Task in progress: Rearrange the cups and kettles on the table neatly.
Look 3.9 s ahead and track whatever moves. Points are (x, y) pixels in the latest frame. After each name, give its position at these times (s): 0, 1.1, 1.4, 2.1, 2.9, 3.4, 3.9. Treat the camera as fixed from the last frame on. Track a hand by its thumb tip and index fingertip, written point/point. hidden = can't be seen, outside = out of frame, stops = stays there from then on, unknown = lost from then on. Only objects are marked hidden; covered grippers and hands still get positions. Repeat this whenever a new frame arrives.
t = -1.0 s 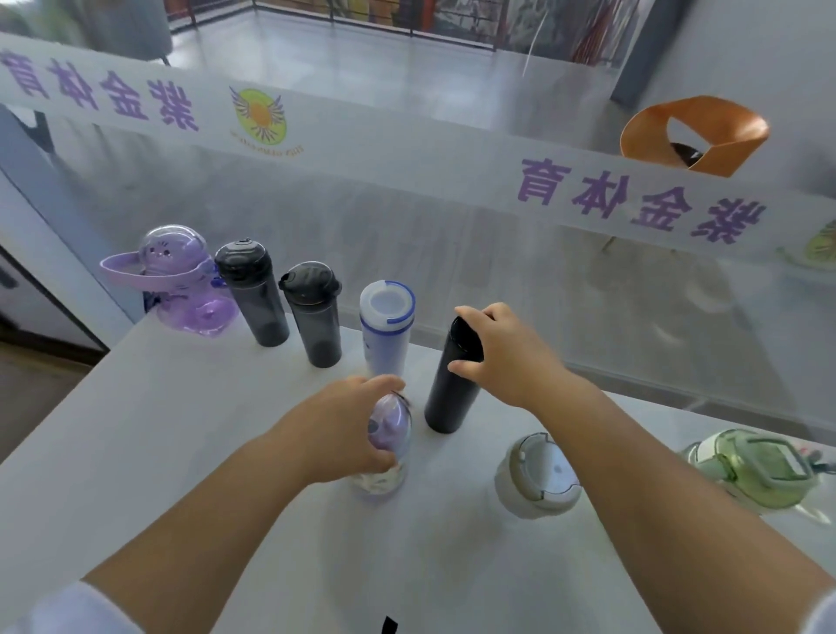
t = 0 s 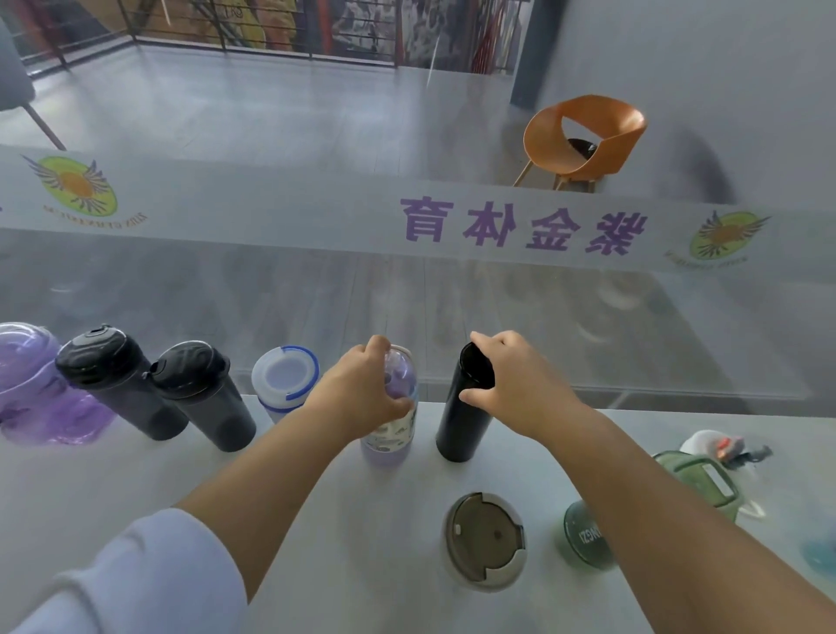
cream cup with brown lid: (485, 541) (485, 541) (485, 541) (496, 542) (532, 492) (553, 430) (554, 425)
translucent green bottle: (640, 512) (640, 512) (640, 512) (670, 586) (707, 520) (687, 436) (678, 428)
left hand: (415, 396)/(393, 345) (404, 399)/(385, 333) (392, 434)/(386, 406) (528, 612)/(516, 490) (575, 518)/(543, 451) (586, 435)/(558, 392) (586, 428)/(556, 384)
right hand: (458, 385)/(470, 327) (476, 379)/(483, 323) (533, 409)/(538, 359) (666, 537)/(682, 455) (682, 491)/(660, 424) (680, 418)/(662, 363) (677, 415)/(653, 358)

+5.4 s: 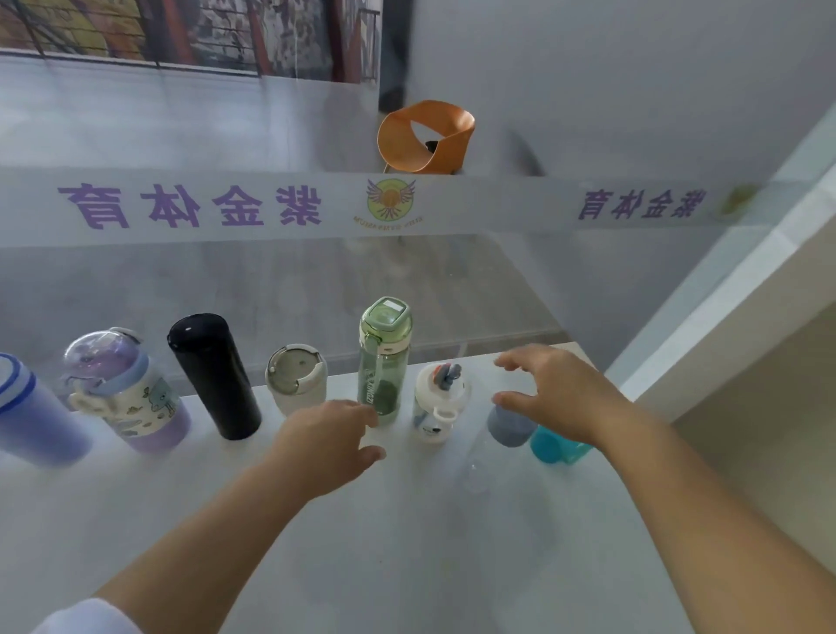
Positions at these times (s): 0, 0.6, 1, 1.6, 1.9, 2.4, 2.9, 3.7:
small white bottle with loop handle: (440, 401) (454, 397) (458, 384) (482, 366) stops
clear bottle with gray cap: (496, 444) (516, 419) (538, 370) (549, 351) (542, 352) stops
teal bottle with strap: (559, 444) (559, 444) (559, 444) (559, 444) (559, 444) (559, 444) (559, 444) (562, 424)
left hand: (390, 439)/(381, 410) (457, 425)/(432, 365) (468, 407)/(444, 360) (491, 380)/(467, 344) (490, 378)/(467, 341) (497, 371)/(469, 337) (482, 382)/(452, 363) (538, 410)/(512, 394)
right hand: (492, 392)/(491, 355) (518, 414)/(501, 373) (539, 369)/(525, 328) (551, 345)/(539, 312) (545, 343)/(535, 310) (542, 343)/(531, 305) (572, 337)/(568, 304) (604, 408)/(592, 377)

